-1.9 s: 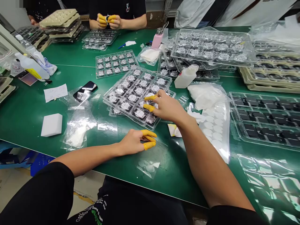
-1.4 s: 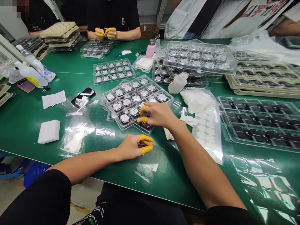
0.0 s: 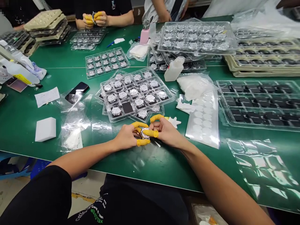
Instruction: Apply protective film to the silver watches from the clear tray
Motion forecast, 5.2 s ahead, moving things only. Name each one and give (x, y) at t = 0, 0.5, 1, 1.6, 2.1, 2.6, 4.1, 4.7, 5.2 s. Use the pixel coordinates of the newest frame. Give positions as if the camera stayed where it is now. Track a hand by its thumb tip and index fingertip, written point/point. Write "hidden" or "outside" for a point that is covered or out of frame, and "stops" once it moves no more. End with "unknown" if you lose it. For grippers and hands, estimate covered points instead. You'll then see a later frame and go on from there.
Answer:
metal tweezers: (154, 141) (152, 136) (153, 139) (151, 138) (152, 138) (153, 136) (152, 135) hidden hidden
small white wipe: (174, 122) hidden hidden hidden hidden (163, 122) (156, 120) stops
right hand: (143, 135)/(150, 122) (169, 124)/(167, 124) (148, 130)/(145, 130) (147, 129)/(146, 130) (147, 128)/(146, 129) (153, 122)/(152, 121) (154, 124)/(154, 126) (148, 130)/(149, 132) (147, 129)/(148, 132)

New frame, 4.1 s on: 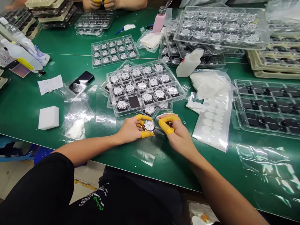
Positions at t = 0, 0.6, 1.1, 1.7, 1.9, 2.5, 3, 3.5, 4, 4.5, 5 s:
silver watch: (149, 126) (148, 126) (148, 126) (148, 127) (148, 126) (149, 127) (148, 127) (153, 123) (134, 102) stops
silver watch: (147, 97) (147, 97) (147, 97) (147, 97) (147, 97) (147, 97) (147, 97) (147, 97) (147, 97) (148, 99) (151, 126)
metal tweezers: (157, 132) hidden hidden hidden (157, 132) hidden hidden (157, 134) (154, 133) (152, 137) (156, 139)
left hand: (153, 136)/(152, 121) (152, 135)/(150, 122) (152, 135)/(150, 122) (152, 135)/(150, 122) (152, 135)/(150, 121) (150, 137)/(149, 123) (152, 137)/(149, 123) (156, 139)/(152, 119) (158, 140)/(154, 123) (156, 137)/(154, 124) (153, 137)/(152, 121)
right hand: (161, 121)/(161, 123) (153, 126)/(154, 128) (152, 126)/(153, 129) (152, 126)/(153, 129) (165, 118)/(162, 120) (143, 131)/(148, 128) (152, 123)/(153, 132) (154, 121)/(159, 115) (140, 96)/(144, 93) (145, 98)/(151, 93) (146, 129)/(153, 121)

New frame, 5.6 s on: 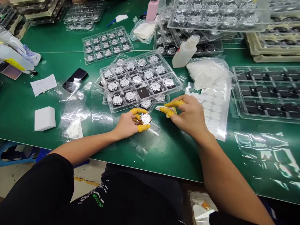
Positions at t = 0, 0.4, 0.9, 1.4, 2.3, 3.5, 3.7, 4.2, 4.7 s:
metal tweezers: (154, 129) (154, 131) (155, 130) (156, 129) hidden (155, 119) (155, 122) (153, 119) (153, 126)
small white wipe: (162, 109) (151, 116) hidden hidden hidden hidden hidden (162, 107) (162, 107)
right hand: (164, 110)/(163, 109) (150, 119)/(147, 117) (150, 120)/(147, 121) (122, 98)/(122, 99) (149, 119)/(147, 119) (158, 120)/(157, 114) (157, 121)/(156, 116) (161, 120)/(160, 120) (148, 116)/(151, 114)

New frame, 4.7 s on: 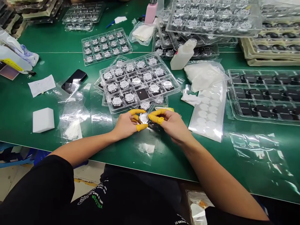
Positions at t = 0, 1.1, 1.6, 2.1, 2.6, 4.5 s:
small white wipe: (160, 109) (160, 109) (160, 109) (160, 109) (160, 109) (173, 113)
small yellow and white pad: (170, 111) (170, 111) (170, 111) (170, 111) (170, 111) (186, 112)
right hand: (147, 118)/(150, 116) (144, 119)/(147, 119) (145, 119)/(148, 119) (144, 119)/(148, 119) (144, 119)/(148, 119) (185, 117)/(193, 114)

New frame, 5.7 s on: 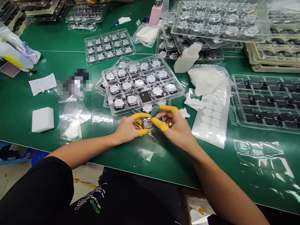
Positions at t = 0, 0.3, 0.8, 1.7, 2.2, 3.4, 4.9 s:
silver watch: (148, 123) (156, 113) (144, 95) stops
silver watch: (157, 91) (157, 91) (158, 91) (148, 126) (147, 123) (145, 123) (149, 128)
metal tweezers: (156, 132) (156, 134) (156, 133) (154, 139) (156, 134) hidden hidden
small white wipe: (185, 113) (185, 113) (185, 113) (185, 113) (185, 114) hidden (167, 121)
right hand: (155, 119)/(158, 113) (158, 111)/(164, 106) (156, 89)/(159, 86) (142, 126)/(151, 119) (181, 112)/(179, 113) (152, 124)/(149, 123) (161, 125)/(158, 116)

